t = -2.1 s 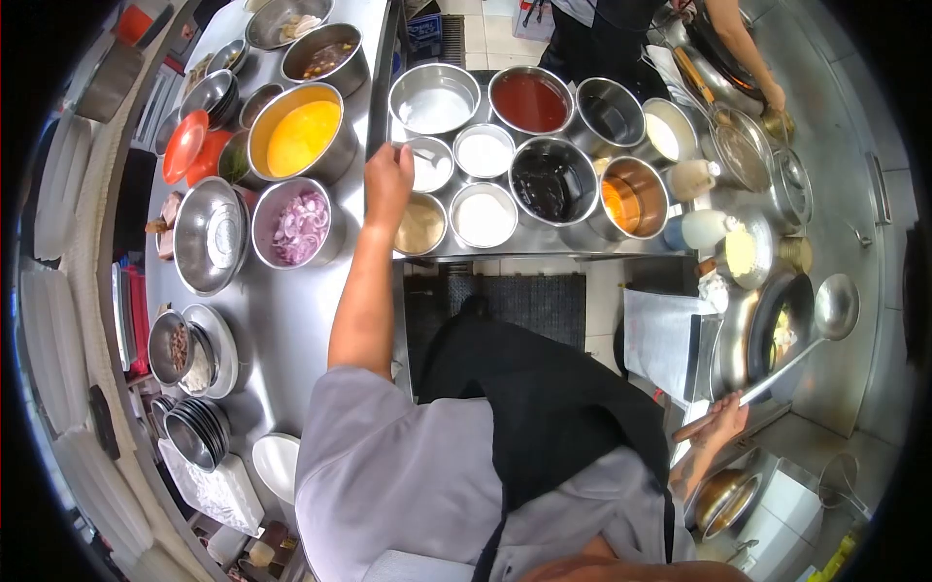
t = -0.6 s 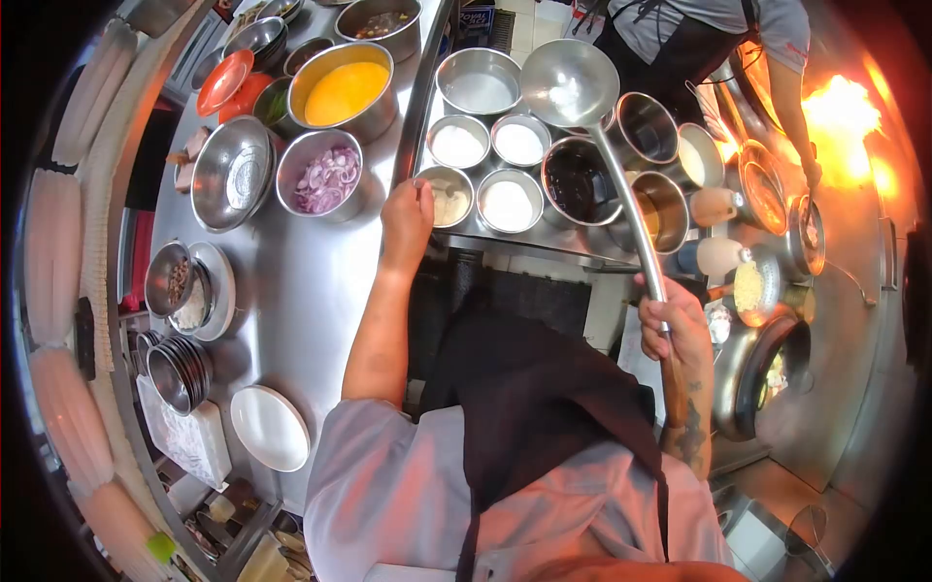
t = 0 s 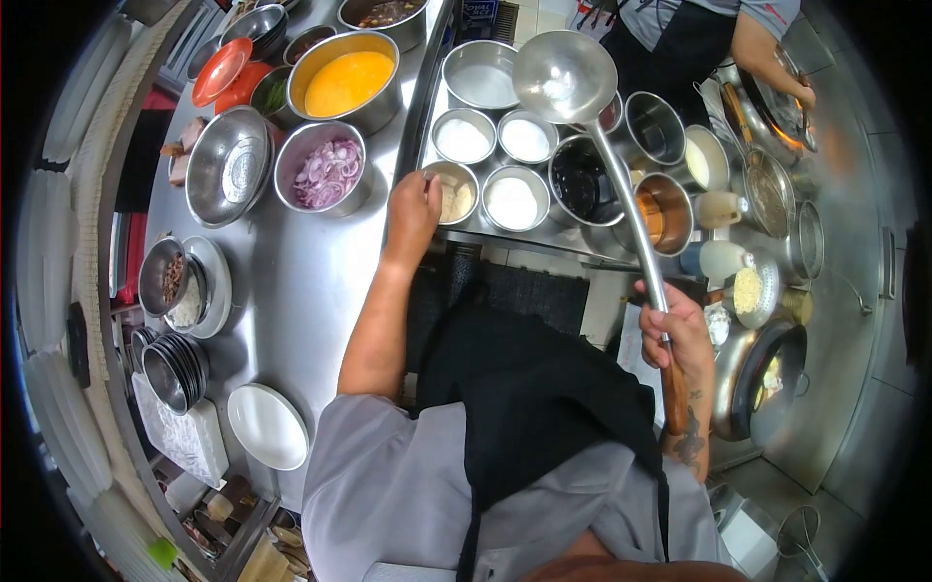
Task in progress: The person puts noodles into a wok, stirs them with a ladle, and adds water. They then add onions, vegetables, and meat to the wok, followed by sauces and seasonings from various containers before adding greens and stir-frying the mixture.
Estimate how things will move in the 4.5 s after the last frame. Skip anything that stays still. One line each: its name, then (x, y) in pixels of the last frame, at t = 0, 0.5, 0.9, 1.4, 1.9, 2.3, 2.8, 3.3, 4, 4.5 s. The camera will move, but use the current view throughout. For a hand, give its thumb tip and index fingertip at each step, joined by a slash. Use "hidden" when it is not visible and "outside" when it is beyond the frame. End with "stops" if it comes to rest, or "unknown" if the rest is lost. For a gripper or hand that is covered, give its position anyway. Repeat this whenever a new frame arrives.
long steel ladle with wooden handle: (619, 178) (616, 202) (587, 256) (615, 233) (610, 233) (599, 253) (633, 244) (648, 250) (655, 264) (650, 284)
small metal spoon: (446, 186) (436, 190) (424, 169) (450, 185) (445, 196) (424, 176) (509, 189) (516, 201) (477, 187) (484, 198)
left hand: (437, 180)/(434, 178) (404, 187)/(404, 188) (385, 175)/(387, 175) (440, 179)/(433, 185) (432, 194)/(431, 191) (386, 184)/(391, 186) (505, 195)/(502, 193) (517, 204)/(516, 203) (459, 183)/(458, 186) (491, 198)/(479, 194)
right hand: (654, 313)/(639, 287) (650, 326)/(635, 300) (625, 347)/(611, 324) (645, 338)/(632, 314) (645, 347)/(631, 323) (632, 354)/(620, 333) (652, 349)/(642, 325) (663, 362)/(654, 335) (669, 372)/(657, 347) (654, 373)/(646, 354)

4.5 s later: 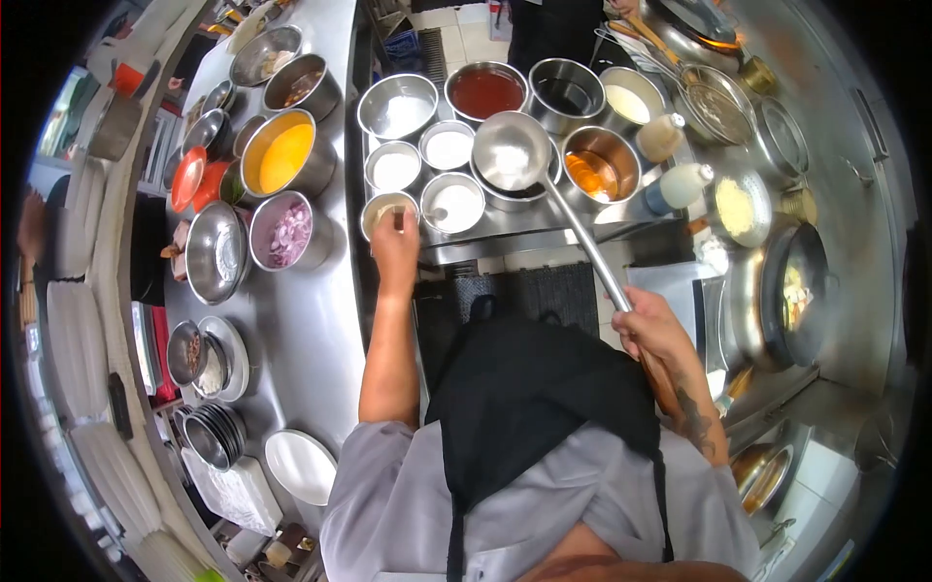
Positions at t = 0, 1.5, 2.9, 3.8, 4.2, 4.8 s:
long steel ladle with wooden handle: (580, 230) (570, 230) (818, 337) (814, 348) (816, 358) (818, 375)
pale squeeze bottle of dark sauce: (677, 188) (677, 188) (677, 188) (686, 184) (755, 204) (823, 279)
left hand: (407, 209)/(401, 210) (376, 199)/(370, 191) (686, 227)/(666, 179) (704, 207)/(696, 164) (771, 232)/(769, 183) (812, 291)/(827, 270)
right hand: (617, 317)/(605, 301) (590, 310)/(583, 293) (795, 376)/(803, 371) (809, 370)/(804, 367) (808, 374)/(805, 372) (798, 397)/(797, 395)

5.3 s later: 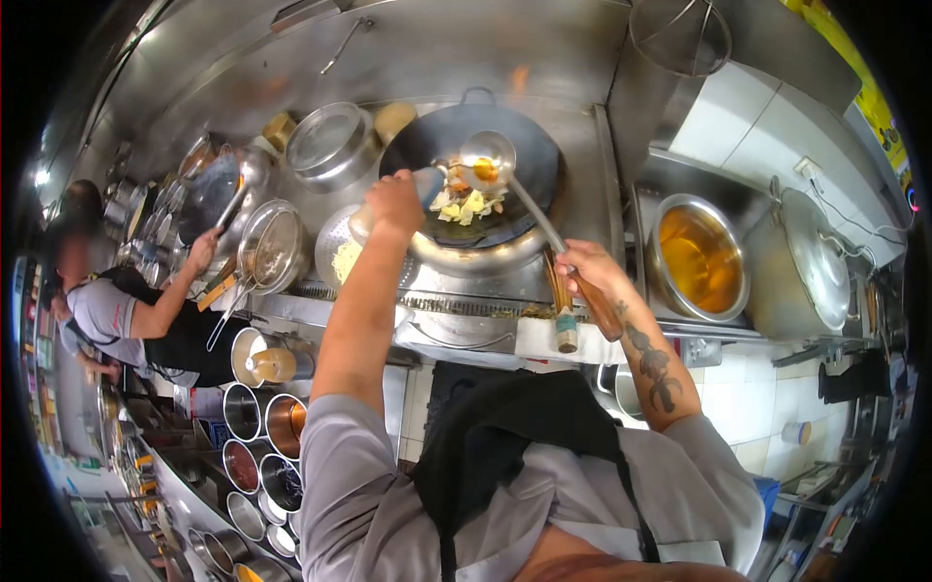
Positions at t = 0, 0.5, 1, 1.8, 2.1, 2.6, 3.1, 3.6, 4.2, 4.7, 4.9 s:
long steel ladle with wooden handle: (537, 215) (522, 190) (530, 179) (239, 409) (251, 423) (244, 419) (236, 419) (234, 425) (295, 293) (477, 204) (493, 196)
pale squeeze bottle of dark sauce: (400, 201) (388, 204) (266, 349) (309, 358) stops
amber squeeze bottle of dark sauce: (280, 365) (280, 365) (280, 365) (280, 365) (280, 365) (280, 365) (280, 365) (280, 365) (274, 363) (255, 366) (192, 360)
left hand: (411, 209)/(398, 179) (408, 211)/(370, 200) (277, 347)/(246, 348) (336, 411)/(307, 406) (332, 471)/(306, 467) (317, 475)/(291, 468) (314, 478)/(287, 472) (314, 474)/(289, 468) (284, 367)/(256, 366) (259, 360)/(232, 363) (191, 352)/(166, 360)
right hand: (560, 259)/(559, 258) (556, 244)/(554, 224) (563, 249)/(565, 232) (276, 422)/(273, 415) (279, 433)/(278, 428) (271, 429)/(271, 426) (269, 432)/(267, 426) (260, 431)/(260, 432) (342, 342)/(335, 330) (497, 256)/(504, 243) (514, 253)/(518, 238)

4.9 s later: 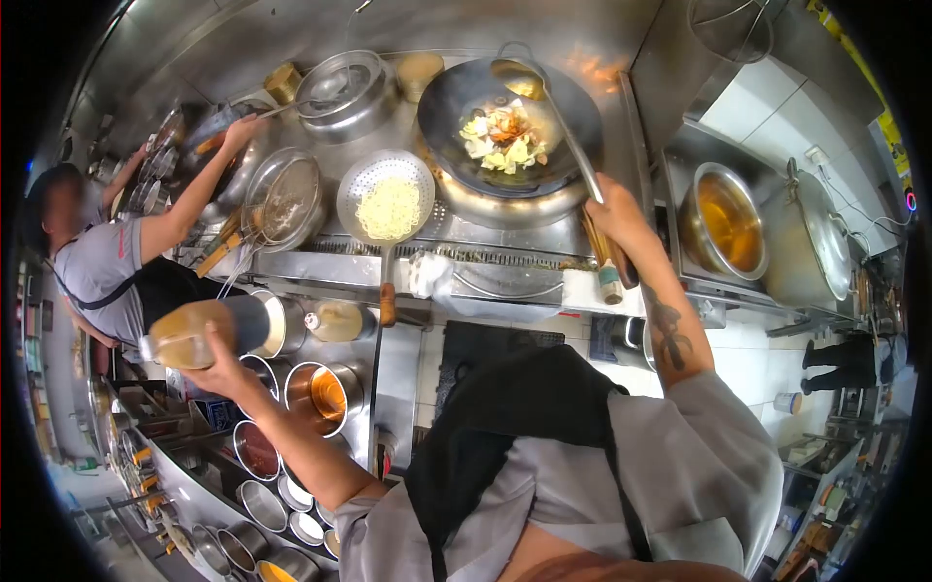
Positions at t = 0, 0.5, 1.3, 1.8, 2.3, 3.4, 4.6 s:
long steel ladle with wooden handle: (571, 143) (584, 153) (607, 146) (592, 140) (573, 122) (552, 181) (596, 175)
amber squeeze bottle of dark sauce: (208, 330) (395, 121) (453, 112) (491, 122) (298, 230) (284, 317) (290, 319)
left hand: (212, 320)/(176, 335) (404, 156)/(378, 102) (470, 116)/(476, 86) (502, 129)/(478, 99) (313, 210)/(258, 209) (301, 308)/(272, 310) (409, 281)/(409, 280)
right hand: (591, 199)/(593, 186) (607, 214)/(596, 205) (625, 199)/(617, 193) (610, 185)/(608, 184) (593, 168)/(591, 164) (603, 242)/(599, 216) (629, 255)/(633, 231)

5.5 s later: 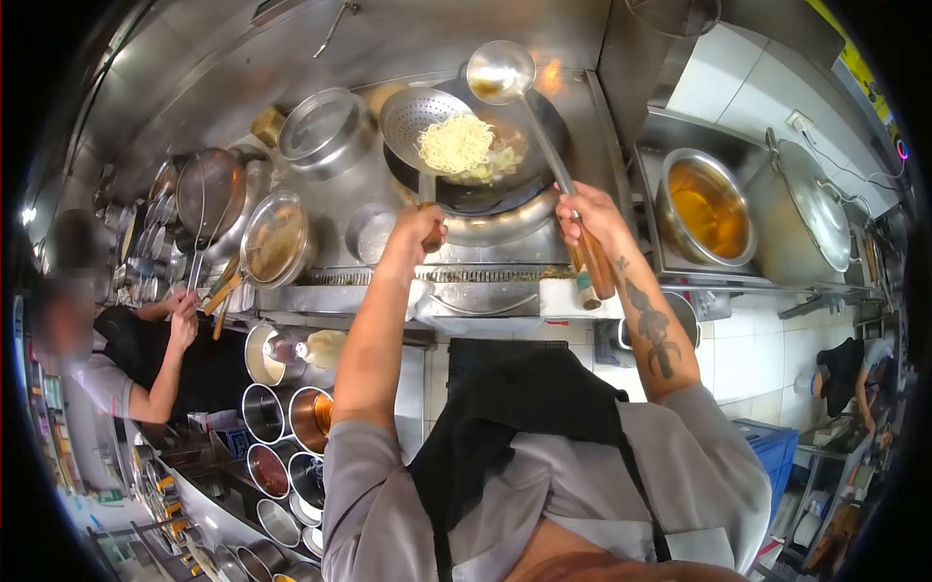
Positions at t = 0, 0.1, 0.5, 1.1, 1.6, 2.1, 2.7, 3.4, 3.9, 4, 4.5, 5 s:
long steel ladle with wooden handle: (546, 145) (558, 148) (559, 156) (518, 166) (536, 175) (609, 216) (622, 221) (618, 223) (619, 221) (616, 215) (613, 222) (612, 211)
perforated steel skimmer: (428, 129) (439, 124) (433, 92) (349, 177) (366, 241) (366, 229) stops
portion of yellow noodles: (454, 143) (464, 143) (481, 148) (473, 157) (475, 150) stops
left hand: (444, 215)/(442, 214) (447, 209)/(444, 210) (436, 192)/(423, 185) (376, 280)/(374, 273) (377, 321)/(379, 315) (361, 354)/(379, 353) (474, 460)/(479, 465) (565, 515)/(551, 521) (560, 502)/(543, 507) (564, 503)/(547, 507) (563, 515)/(550, 515) (555, 521)/(540, 519)
right hand: (563, 197)/(556, 191) (573, 200)/(567, 195) (576, 212)/(577, 194) (558, 220)/(553, 195) (561, 234)/(566, 210) (605, 269)/(613, 254) (623, 278)/(628, 264) (618, 274)/(621, 256) (614, 270)/(616, 259) (614, 263)/(615, 252) stops

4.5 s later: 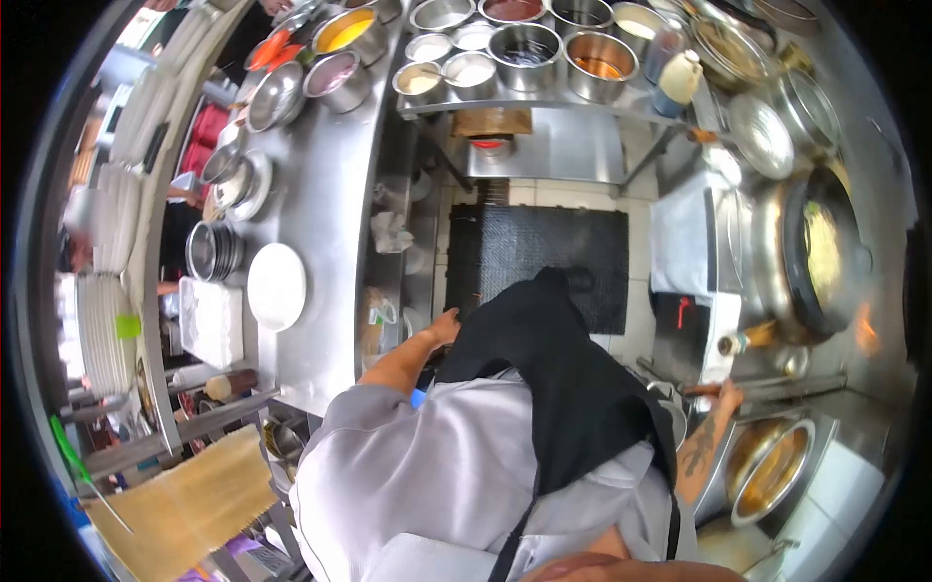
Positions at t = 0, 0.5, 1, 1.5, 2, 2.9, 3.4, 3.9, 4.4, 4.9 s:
long steel ladle with wooden handle: (760, 380) (768, 380) (767, 387) (827, 318) (828, 288) (830, 330) (777, 379) (776, 346) hidden hidden
left hand: (461, 325)/(458, 310) (461, 314)/(461, 297) (461, 299)/(463, 287) (593, 199)/(599, 192) (697, 256)/(702, 254) (810, 271)/(821, 268) (568, 126)/(565, 114) (314, 32)/(312, 31) (313, 55)/(312, 55) (298, 53)/(301, 51)
right hand: (728, 375)/(733, 381) (727, 377)/(732, 380) (738, 393)/(740, 396) (787, 353)/(799, 354) (804, 318)/(810, 319) (797, 348)/(802, 357) (751, 376)/(757, 385) (699, 288)/(704, 296) (601, 201)/(607, 209) (593, 194)/(598, 202)

